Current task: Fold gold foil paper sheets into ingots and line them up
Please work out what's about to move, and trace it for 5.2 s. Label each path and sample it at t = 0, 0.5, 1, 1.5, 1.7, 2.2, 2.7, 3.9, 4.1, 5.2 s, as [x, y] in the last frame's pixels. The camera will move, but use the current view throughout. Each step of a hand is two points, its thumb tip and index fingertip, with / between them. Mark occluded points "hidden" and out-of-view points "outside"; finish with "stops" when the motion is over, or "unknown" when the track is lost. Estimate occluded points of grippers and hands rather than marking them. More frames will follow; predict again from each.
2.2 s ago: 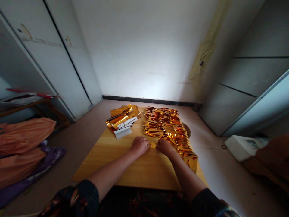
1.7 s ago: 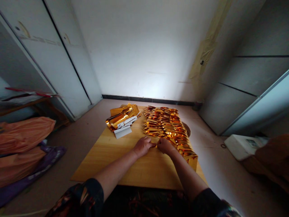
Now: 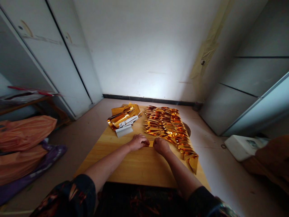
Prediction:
folded gold foil ingot: [151, 144] [150, 144] [149, 146] [148, 146] [148, 146] [149, 146] [151, 145] [148, 140] stops
left hand: [146, 143]/[149, 145] [146, 146]/[146, 147] [142, 151]/[145, 151] [142, 151]/[144, 152] [142, 151]/[145, 152] [143, 152]/[145, 152] [147, 148]/[149, 148] [149, 142]/[149, 139] [149, 142]/[149, 140] [149, 142]/[148, 132]
right hand: [156, 143]/[154, 145] [149, 146]/[154, 143] [155, 145]/[154, 146] [147, 148]/[153, 141] [146, 148]/[153, 142] [155, 146]/[154, 144] [157, 148]/[154, 147] [152, 143]/[152, 146] [153, 143]/[152, 147] [153, 140]/[152, 143]

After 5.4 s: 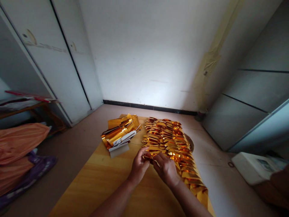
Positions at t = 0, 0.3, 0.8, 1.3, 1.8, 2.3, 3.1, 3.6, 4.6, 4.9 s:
folded gold foil ingot: [149, 159] [151, 153] [166, 128] [164, 126] [162, 125] [163, 126] hidden hidden hidden hidden
gold foil sheet with white back: hidden hidden hidden hidden hidden hidden hidden [118, 135] [121, 133] [140, 144]
left hand: [150, 160]/[149, 148] [152, 156]/[150, 143] [141, 147]/[138, 137] [140, 148]/[139, 139] [141, 148]/[140, 140] [141, 148]/[140, 140] [135, 144]/[139, 141] [122, 139]/[121, 145] [118, 136]/[118, 138] [138, 158]/[141, 159]
right hand: [155, 160]/[153, 162] [157, 153]/[157, 156] [167, 129]/[167, 131] [165, 126]/[164, 128] [163, 127]/[162, 127] [164, 126]/[163, 126] [149, 148]/[150, 151] [151, 174]/[150, 177] [149, 180]/[149, 184] [155, 170]/[154, 174]

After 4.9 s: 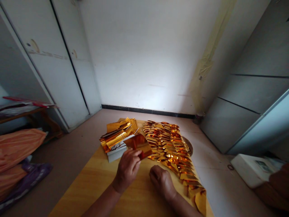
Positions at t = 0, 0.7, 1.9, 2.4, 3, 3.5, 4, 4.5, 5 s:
gold foil sheet with white back: [138, 146] [148, 172] [139, 183] [138, 179] [136, 176] [136, 171] [135, 165] [136, 169] [137, 168]
left hand: [136, 160]/[139, 162] [144, 183]/[148, 186] [131, 186]/[134, 169] [132, 188]/[138, 181] [134, 198]/[136, 179] [130, 179]/[132, 179] [127, 168]/[129, 154] [127, 172]/[134, 164] [128, 172]/[135, 166]
right hand: [153, 173]/[152, 177] [158, 186]/[154, 184] [147, 164]/[139, 154] [137, 179]/[133, 176] [140, 192]/[140, 185] [143, 188]/[138, 180] [143, 166]/[143, 158] [144, 169]/[141, 165] [146, 181]/[141, 176]

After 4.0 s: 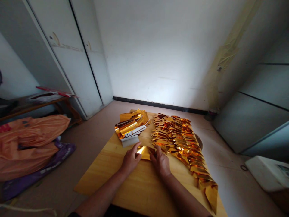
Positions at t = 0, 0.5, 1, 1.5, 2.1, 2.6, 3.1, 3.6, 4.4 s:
gold foil sheet with white back: [145, 153] [147, 157] [148, 156] [147, 154] [149, 153] [148, 153] [150, 152] [149, 154] [150, 159]
left hand: [139, 154]/[141, 143] [139, 158]/[144, 152] [140, 159]/[145, 154] [139, 157]/[145, 152] [142, 156]/[146, 151] [141, 156]/[146, 151] [143, 155]/[147, 150] [142, 154]/[146, 148] [144, 154]/[147, 153]
right hand: [153, 155]/[153, 147] [154, 157]/[151, 153] [156, 168]/[151, 163] [155, 166]/[151, 163] [155, 160]/[153, 160] [154, 159]/[152, 159] [154, 159]/[153, 155] [154, 160]/[153, 160] [156, 155]/[154, 152]

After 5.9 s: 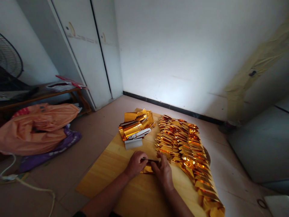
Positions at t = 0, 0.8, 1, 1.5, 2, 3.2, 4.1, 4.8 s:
left hand: [145, 160]/[146, 162] [146, 161]/[146, 162] [145, 159]/[146, 159] [144, 158]/[146, 155] [148, 163]/[148, 164] [148, 170]/[152, 162] [144, 168]/[152, 161] [139, 167]/[150, 163]
right hand: [154, 161]/[155, 156] [155, 162]/[155, 166] [155, 162]/[154, 167] [154, 162]/[153, 166] [157, 162]/[155, 165] [156, 174]/[156, 172] [156, 180]/[152, 173] [153, 177]/[151, 176]

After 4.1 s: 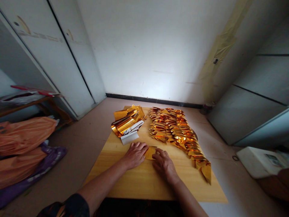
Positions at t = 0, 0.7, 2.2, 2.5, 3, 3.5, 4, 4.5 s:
left hand: [144, 156]/[150, 148] [140, 156]/[148, 149] [146, 148]/[147, 148] [146, 148]/[146, 149] [146, 147]/[146, 149] [147, 148]/[147, 148] [147, 148]/[147, 150] [145, 151]/[147, 150]
right hand: [157, 161]/[152, 157] [154, 160]/[152, 160] [158, 148]/[157, 150] [158, 148]/[158, 149] [157, 147]/[157, 149] [157, 148]/[157, 148] [152, 150]/[155, 150] [156, 152]/[156, 149]

